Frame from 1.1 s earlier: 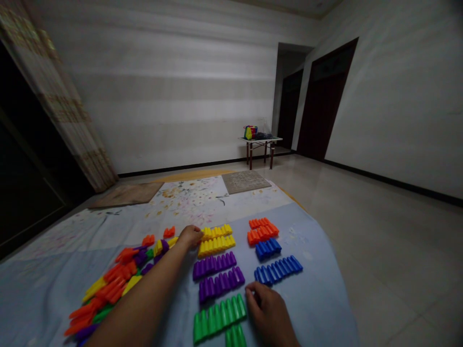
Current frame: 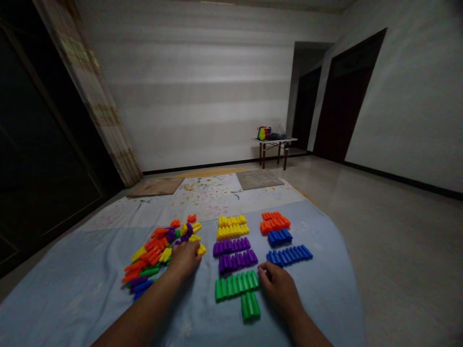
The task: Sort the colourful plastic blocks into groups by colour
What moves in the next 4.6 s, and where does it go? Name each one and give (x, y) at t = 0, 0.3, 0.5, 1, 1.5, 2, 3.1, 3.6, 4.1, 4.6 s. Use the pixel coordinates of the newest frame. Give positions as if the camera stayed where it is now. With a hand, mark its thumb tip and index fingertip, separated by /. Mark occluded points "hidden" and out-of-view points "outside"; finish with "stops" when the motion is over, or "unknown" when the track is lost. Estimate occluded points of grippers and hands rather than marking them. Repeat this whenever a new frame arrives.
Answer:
yellow plastic block: (194, 239) (195, 238) (200, 244) (238, 223) (241, 223) hidden hidden hidden hidden hidden
yellow plastic block: (201, 250) (201, 250) (201, 250) (201, 250) (201, 250) hidden (208, 244) (211, 236) (225, 225) hidden
left hand: (200, 256)/(200, 252) (199, 255)/(199, 251) (202, 248)/(201, 241) (239, 229)/(240, 216) (245, 231)/(243, 219) (198, 241)/(203, 234) (203, 249)/(205, 240) (207, 244)/(207, 230) (220, 234)/(222, 220) (206, 231)/(205, 222)

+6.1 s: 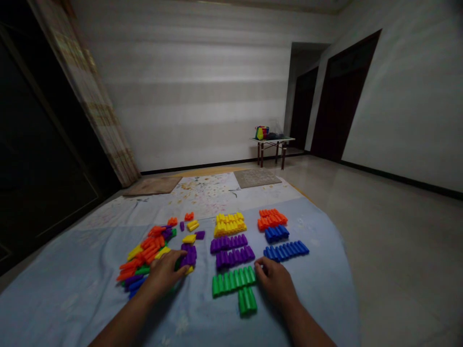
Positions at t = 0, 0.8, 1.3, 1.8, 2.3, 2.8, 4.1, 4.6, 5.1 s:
yellow plastic block: (189, 239) (189, 239) (189, 239) (191, 238) (189, 238) (177, 232) (203, 272) (202, 247) (230, 219)
left hand: (187, 267)/(187, 255) (234, 241)/(233, 232) (232, 239)/(229, 232) (191, 240)/(191, 237) (186, 234)/(188, 236) (175, 230)/(176, 230) (201, 279)/(201, 267) (201, 255)/(200, 244) (230, 226)/(229, 213)

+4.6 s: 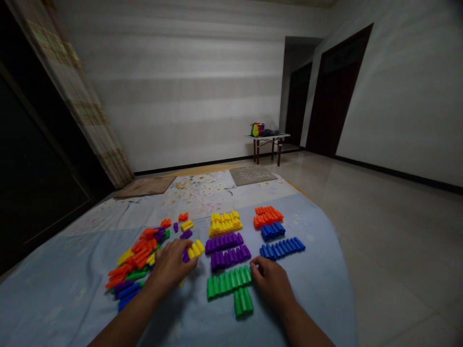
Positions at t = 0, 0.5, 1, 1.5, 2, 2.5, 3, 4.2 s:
yellow plastic block: (195, 250) (224, 219) (216, 221) hidden hidden hidden hidden hidden
yellow plastic block: (154, 257) (154, 257) (154, 257) (156, 257) (157, 258) (167, 252) (174, 249) (223, 217)
left hand: (194, 258)/(193, 246) (224, 226)/(224, 213) (217, 225)/(216, 215) (164, 247)/(165, 241) (156, 264)/(156, 261) (165, 255)/(170, 247) (171, 248)/(177, 245) (226, 222)/(225, 211)

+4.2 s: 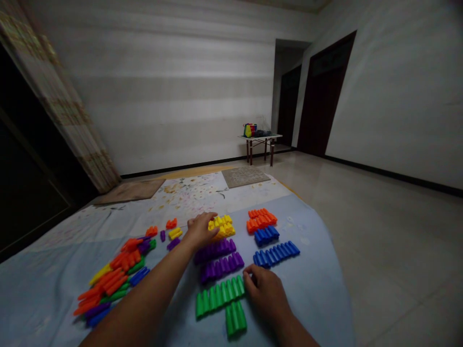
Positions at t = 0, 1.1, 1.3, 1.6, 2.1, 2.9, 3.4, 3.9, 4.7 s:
yellow plastic block: (214, 224) (228, 223) (228, 223) (228, 224) hidden hidden hidden hidden hidden
yellow plastic block: (175, 232) (175, 232) (175, 232) (175, 232) (175, 235) (176, 239) (182, 221) (217, 217) (206, 224)
left hand: (217, 229)/(217, 216) (230, 232)/(228, 220) (230, 232)/(227, 219) (230, 232)/(229, 220) (196, 222)/(195, 215) (174, 240)/(178, 230) (184, 227)/(184, 219) (217, 223)/(215, 214) (176, 235)/(178, 231)

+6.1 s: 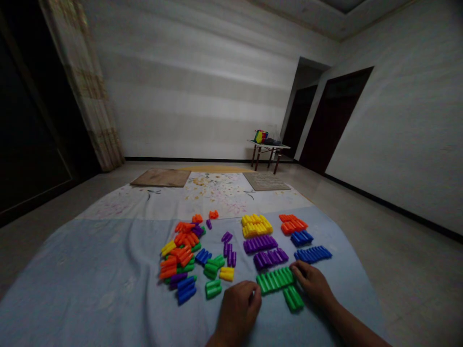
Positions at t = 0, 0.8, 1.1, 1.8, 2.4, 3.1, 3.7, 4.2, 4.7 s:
right hand: (294, 268)/(292, 273) (265, 231)/(262, 238) (286, 238)/(277, 238) (269, 247)/(262, 238) (292, 261)/(283, 260) (294, 273)/(286, 281) unknown

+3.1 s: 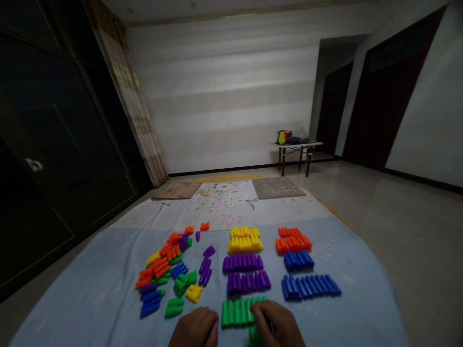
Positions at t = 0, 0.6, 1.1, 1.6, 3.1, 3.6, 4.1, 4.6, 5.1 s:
green plastic block: (181, 285) (181, 285) (181, 285) (181, 285) (181, 285) (181, 286) (213, 317) (239, 346) (239, 346)
left hand: (213, 323)/(216, 330) (212, 323)/(216, 327) (214, 329)/(216, 331) (215, 332)/(220, 334) (209, 334)/(216, 325) (185, 289)/(177, 280) (211, 333)/(214, 305) outside/(240, 329) outside

